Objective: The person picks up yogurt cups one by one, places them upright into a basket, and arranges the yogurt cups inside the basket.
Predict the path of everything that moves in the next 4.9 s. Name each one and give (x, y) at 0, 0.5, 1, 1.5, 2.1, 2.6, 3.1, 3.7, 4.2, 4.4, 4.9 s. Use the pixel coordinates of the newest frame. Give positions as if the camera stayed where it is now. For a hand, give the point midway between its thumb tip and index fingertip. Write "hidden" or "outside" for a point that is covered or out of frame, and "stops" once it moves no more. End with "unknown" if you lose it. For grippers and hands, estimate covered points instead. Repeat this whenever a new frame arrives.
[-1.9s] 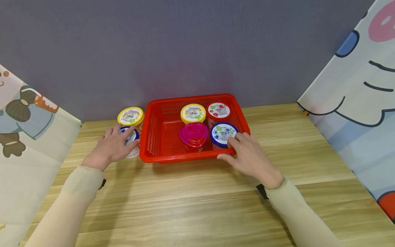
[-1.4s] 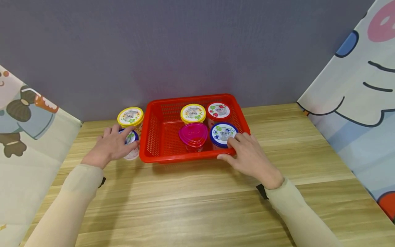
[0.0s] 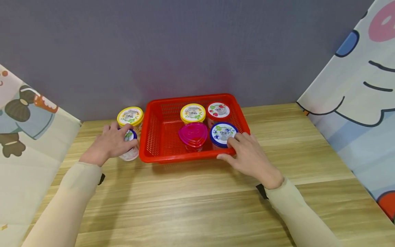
yogurt cup with blue-rimmed lid: (125, 143) (124, 139) (122, 134) (121, 126) (127, 117) (139, 111) (149, 107) (156, 104) (162, 104) (164, 106) (165, 115)
left hand: (134, 134) (132, 129) (129, 123) (129, 115) (135, 105) (146, 98) (159, 95) (167, 92) (173, 93) (175, 96) (178, 107)

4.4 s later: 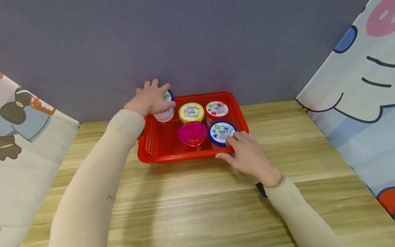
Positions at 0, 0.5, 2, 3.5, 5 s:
yogurt cup with blue-rimmed lid: (162, 106) (164, 115) (166, 121) stops
left hand: (173, 96) (176, 106) (178, 114) (178, 114) (157, 102)

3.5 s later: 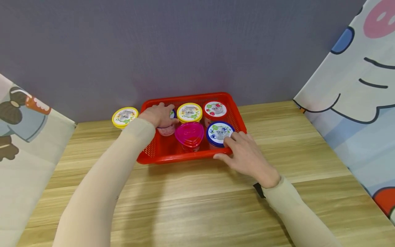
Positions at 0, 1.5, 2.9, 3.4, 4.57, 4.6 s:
left hand: (176, 114) (155, 102) (129, 108) (134, 111) (135, 115) (135, 115)

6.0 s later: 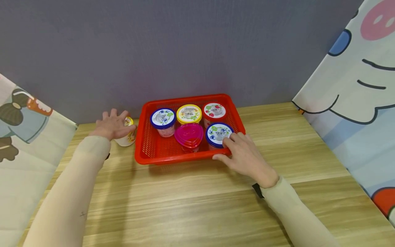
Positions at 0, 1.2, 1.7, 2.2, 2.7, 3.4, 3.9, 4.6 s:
yogurt cup with yellow-rimmed lid: (123, 131) (118, 120) (119, 114) (122, 110) (130, 108) (141, 112) (149, 117) (157, 130)
left hand: (132, 120) (126, 108) (125, 101) (129, 96) (138, 95) (152, 103) (160, 110) (170, 124)

